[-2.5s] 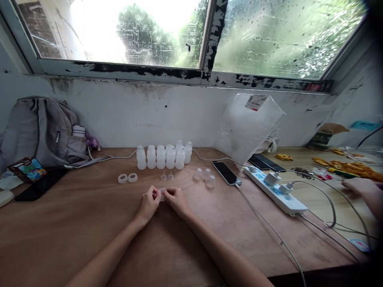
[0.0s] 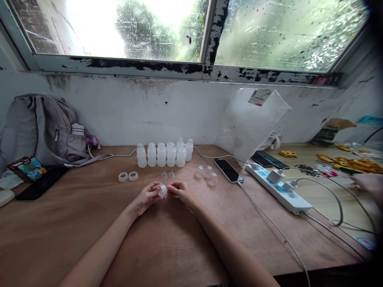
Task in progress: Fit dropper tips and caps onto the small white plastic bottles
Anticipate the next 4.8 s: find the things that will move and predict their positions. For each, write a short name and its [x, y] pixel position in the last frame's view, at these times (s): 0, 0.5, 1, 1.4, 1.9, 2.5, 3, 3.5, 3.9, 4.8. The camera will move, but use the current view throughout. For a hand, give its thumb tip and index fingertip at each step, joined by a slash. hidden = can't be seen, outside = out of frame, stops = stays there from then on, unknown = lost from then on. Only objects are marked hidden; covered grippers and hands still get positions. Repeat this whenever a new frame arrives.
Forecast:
translucent screw collar with tip: [162, 191] [162, 191] [162, 192] [162, 192] [162, 191] [160, 192] [159, 189] [158, 191] [153, 186] [149, 180]
small white plastic bottle: hidden hidden hidden hidden hidden hidden hidden hidden [172, 150] [167, 139]
left hand: [161, 189]/[161, 185] [161, 189]/[161, 186] [162, 191]/[160, 190] [162, 192]/[160, 191] [164, 195]/[162, 191] [160, 194]/[161, 185] [164, 194]/[162, 186] [160, 195]/[162, 186] [158, 187]/[156, 183] [150, 179]/[150, 177]
right hand: [168, 186]/[168, 189] [168, 186]/[168, 189] [164, 192]/[163, 190] [166, 192]/[164, 191] [166, 191]/[166, 192] [165, 188]/[165, 187] [166, 186]/[166, 188] [165, 188]/[165, 189] [166, 166]/[166, 167] unknown

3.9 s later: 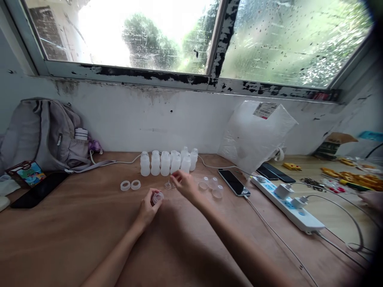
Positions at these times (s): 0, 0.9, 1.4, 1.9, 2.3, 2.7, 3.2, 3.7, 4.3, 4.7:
translucent screw collar with tip: [157, 198] [153, 191] [154, 191] [157, 194] [163, 195] [160, 194] [160, 194] [160, 194] [159, 194] [157, 198]
small white plastic bottle: [178, 160] [173, 149] [171, 142] [176, 199] [175, 196] [174, 196] [174, 199] [174, 200] [174, 201] [172, 204]
left hand: [162, 199]/[161, 194] [154, 190]/[154, 188] [155, 190]/[153, 188] [155, 191]/[157, 191] [160, 193]/[162, 193] [156, 192]/[159, 191] [156, 191]/[158, 191] [156, 192]/[158, 189] [154, 192]/[154, 184] [152, 189]/[151, 184]

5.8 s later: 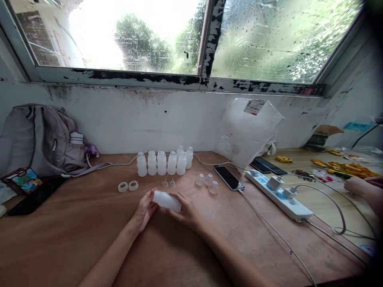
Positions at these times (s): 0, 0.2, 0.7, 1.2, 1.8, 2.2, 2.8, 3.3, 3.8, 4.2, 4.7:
translucent screw collar with tip: [156, 196] [152, 200] [150, 201] [152, 199] [155, 185] [166, 186] [175, 198] [176, 203] [178, 212] [176, 209] [182, 167]
small white plastic bottle: [169, 203] [164, 208] [164, 213] [167, 210] [160, 203] [158, 202] [161, 204] [161, 206] [164, 213] [163, 210] [166, 169]
clear dome cap: [213, 188] [213, 188] [213, 188] [213, 188] [213, 188] [210, 184] [183, 195] [182, 202] [182, 211] [179, 209] [188, 167]
left hand: [154, 191]/[158, 190] [157, 193]/[159, 195] [156, 194]/[155, 197] [157, 193]/[158, 192] [160, 197]/[162, 196] [161, 197]/[161, 191] [164, 200]/[163, 198] [165, 203]/[163, 200] [158, 199]/[160, 209] [158, 198]/[160, 206] [145, 187]/[147, 185]
right hand: [169, 210]/[168, 196] [163, 216]/[163, 201] [168, 204]/[162, 214] [171, 201]/[163, 212] [192, 184]/[192, 180] [205, 181]/[209, 177] [185, 187]/[187, 191] [182, 190]/[180, 197] [180, 199]/[182, 210] [179, 197]/[179, 207] [192, 164]/[190, 163]

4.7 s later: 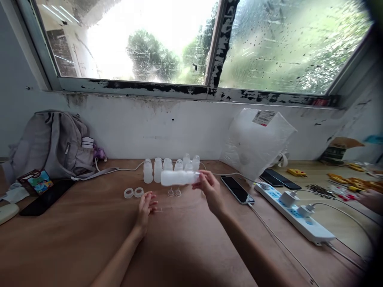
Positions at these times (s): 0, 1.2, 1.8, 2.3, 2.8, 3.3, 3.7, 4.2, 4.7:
translucent screw collar with tip: [189, 177] [179, 159] stops
small white plastic bottle: [174, 178] [178, 171] [179, 168] stops
clear dome cap: [196, 178] [179, 155] stops
translucent screw collar: [139, 192] [139, 192] [139, 192] [144, 194] [158, 204] [165, 204] [171, 210] stops
clear dropper tip: [178, 192] [178, 192] [178, 192] [178, 192] [177, 197] [177, 207] [174, 209] stops
left hand: [151, 195]/[153, 193] [157, 200]/[156, 197] [151, 202]/[155, 197] [152, 204]/[153, 194] [161, 208]/[160, 198] [162, 203]/[166, 199] [167, 205]/[172, 204] [172, 209]/[175, 206] [178, 218]/[175, 206]
right hand: [201, 175]/[198, 173] [177, 157]/[178, 155] [186, 162]/[184, 159] [179, 205]/[177, 193] [178, 205]/[176, 195] [180, 206]/[177, 202] [175, 211]/[175, 205] [174, 210]/[174, 207] [175, 209]/[174, 213]

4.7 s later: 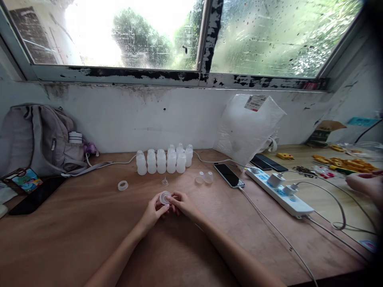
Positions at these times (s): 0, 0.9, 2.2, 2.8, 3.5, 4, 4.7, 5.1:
left hand: [171, 205]/[169, 194] [166, 203]/[169, 198] [165, 199]/[167, 201] [166, 199]/[165, 203] [166, 202]/[165, 202] [162, 203]/[163, 199] [168, 204]/[164, 193] [168, 204]/[166, 196]

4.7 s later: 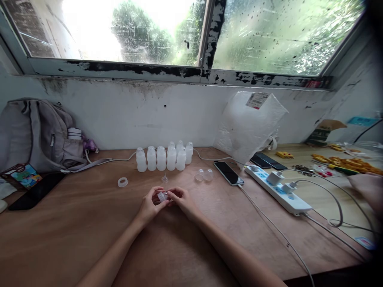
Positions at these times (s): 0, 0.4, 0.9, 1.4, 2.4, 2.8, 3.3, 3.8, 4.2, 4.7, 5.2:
translucent screw collar: [162, 196] [163, 196] [164, 194] [160, 200] [151, 189] [150, 188] [151, 187] [159, 191] [154, 188] stops
clear dropper tip: [165, 196] [166, 196] [167, 194] [163, 199] [150, 189] [149, 189] [149, 188] [155, 191] [150, 187] stops
small white plastic bottle: hidden hidden hidden hidden [160, 153] [159, 146] [160, 162] [169, 192] [165, 194] stops
left hand: [168, 201]/[164, 190] [168, 201]/[166, 192] [169, 199]/[166, 191] [163, 203]/[166, 194] [153, 188]/[154, 185] [152, 188]/[153, 184] [151, 189]/[152, 185] [159, 192]/[157, 188] [150, 186]/[152, 187] [153, 187]/[154, 188] [150, 185]/[151, 182]
right hand: [169, 193]/[168, 193] [170, 191]/[169, 194] [171, 190]/[170, 192] [166, 198]/[166, 199] [155, 151]/[159, 145] [156, 141]/[158, 136] [166, 156]/[169, 147] [163, 198]/[168, 182] [164, 201]/[163, 185] [171, 199]/[165, 184] [167, 203]/[165, 187]

